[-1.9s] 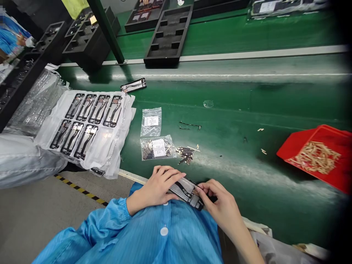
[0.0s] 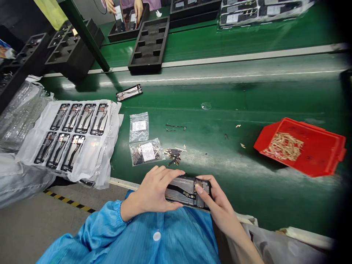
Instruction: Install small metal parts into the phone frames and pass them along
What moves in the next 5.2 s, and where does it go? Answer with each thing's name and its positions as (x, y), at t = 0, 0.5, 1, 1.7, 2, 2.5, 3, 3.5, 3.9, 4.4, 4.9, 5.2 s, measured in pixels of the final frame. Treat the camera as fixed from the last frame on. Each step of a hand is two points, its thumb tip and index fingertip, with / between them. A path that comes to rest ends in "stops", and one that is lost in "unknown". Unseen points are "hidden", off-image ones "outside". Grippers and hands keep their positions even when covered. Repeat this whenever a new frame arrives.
black phone frame with flex cable: (188, 193) (186, 195) (176, 197) (168, 181) (167, 182) (182, 141) (232, 74) stops
black phone frame with flex cable: (129, 92) (129, 92) (129, 92) (129, 92) (129, 92) (129, 92) (129, 92) (150, 90) (160, 101) (174, 186) stops
small metal part: hidden hidden hidden hidden hidden hidden hidden hidden hidden (190, 148) (173, 161) (174, 163)
left hand: (183, 205)/(183, 173) (186, 211)/(186, 172) (187, 208)/(182, 173) (172, 177)/(167, 180) (172, 177)/(166, 182) (160, 169)/(158, 153) (146, 128)/(149, 124) (156, 84)/(152, 82) (149, 109)/(143, 87) (160, 180)/(166, 169) (173, 158)/(173, 160) (175, 160)/(172, 160)
right hand: (198, 185)/(196, 181) (201, 184)/(197, 183) (199, 185)/(196, 186) (191, 187)/(188, 188) (190, 186)/(189, 187) (201, 143)/(201, 141) (221, 116)/(223, 113) (219, 185)/(216, 180) (188, 152)/(184, 149) (194, 150)/(193, 152) (177, 167)/(174, 166) (177, 167)/(175, 169)

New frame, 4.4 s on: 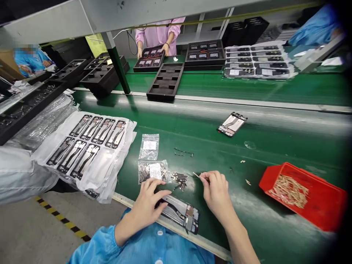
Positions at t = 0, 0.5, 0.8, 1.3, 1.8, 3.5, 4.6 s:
small metal part: (196, 175) (182, 187) (183, 188) (186, 189) (182, 178) (185, 212) hidden
left hand: (166, 203)/(172, 192) (183, 183)/(181, 185) (185, 185)/(181, 185) (187, 185)/(187, 177) (184, 179)/(188, 181) (184, 214)/(190, 197) (176, 227)/(177, 201)
right hand: (201, 178)/(199, 181) (186, 193)/(182, 191) (185, 194)/(183, 195) (188, 195)/(187, 195) (258, 197)/(257, 196) unknown

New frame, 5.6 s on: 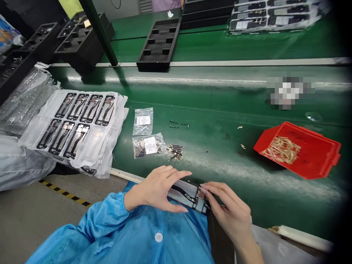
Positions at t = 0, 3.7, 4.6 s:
black phone frame with flex cable: (188, 196) (196, 71) (196, 71)
blue plastic film strip: hidden (234, 244) (243, 262)
left hand: (188, 209)/(190, 173) (218, 236)/(218, 213) (218, 249)/(213, 245)
right hand: (206, 190)/(201, 189) (248, 245)/(232, 236) outside

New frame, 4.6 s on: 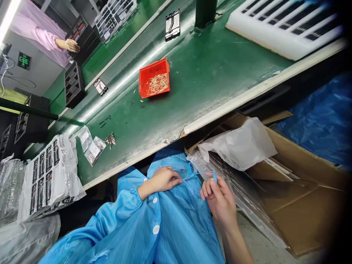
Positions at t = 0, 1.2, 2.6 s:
blue plastic film strip: (198, 176) (191, 190) hidden
left hand: (183, 182)/(182, 182) (188, 180)/(187, 182) (183, 201)/(183, 198)
right hand: (209, 180)/(204, 175) (195, 187)/(192, 185) (184, 173)/(178, 167)

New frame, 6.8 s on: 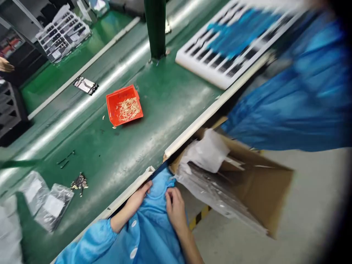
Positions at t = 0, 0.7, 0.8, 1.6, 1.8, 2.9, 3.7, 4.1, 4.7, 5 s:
blue plastic film strip: (162, 185) (163, 197) (162, 201) (172, 219) (179, 226) (161, 196) (159, 198) (161, 200) stops
left hand: (153, 182)/(151, 186) (164, 203)/(159, 203) (160, 200)/(155, 201) (169, 229)/(176, 219) (160, 215)/(173, 217) (154, 200)/(158, 205) (145, 207)/(160, 203) (150, 209)/(164, 200) (154, 201)/(160, 207) (155, 204)/(156, 209)
right hand: (168, 192)/(166, 196) (163, 211)/(162, 208) (166, 208)/(163, 208) (181, 211)/(180, 201) (200, 204)/(201, 190) (169, 209)/(160, 199) (168, 209)/(164, 200) (166, 207)/(166, 205) (157, 205)/(155, 195) (158, 204)/(151, 198)

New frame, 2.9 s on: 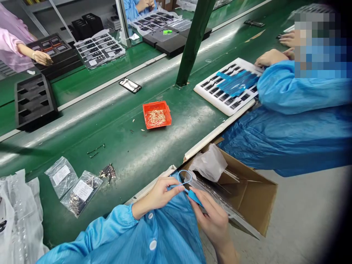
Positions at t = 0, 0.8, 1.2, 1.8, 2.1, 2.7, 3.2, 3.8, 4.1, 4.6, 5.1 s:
blue plastic film strip: (189, 188) (187, 188) (188, 191) (187, 192) (186, 194) (185, 189) (187, 188) (185, 187) (182, 186) (189, 192) (186, 195)
left hand: (186, 188)/(183, 196) (184, 191)/(187, 193) (185, 194)/(188, 193) (183, 191)/(184, 198) (180, 195)/(180, 201) (179, 183)/(178, 192) (179, 183)/(181, 195) (184, 189)/(187, 194) (181, 184)/(183, 183) (184, 193)/(186, 192) (184, 196)/(186, 195)
right hand: (193, 199)/(189, 189) (192, 199)/(191, 191) (192, 197)/(189, 197) (185, 195)/(184, 187) (184, 195)/(179, 189) (184, 194)/(182, 192) (188, 191)/(187, 190) (184, 190)/(184, 189) (182, 190)/(182, 189) (198, 197)/(187, 195) (196, 195)/(191, 192)

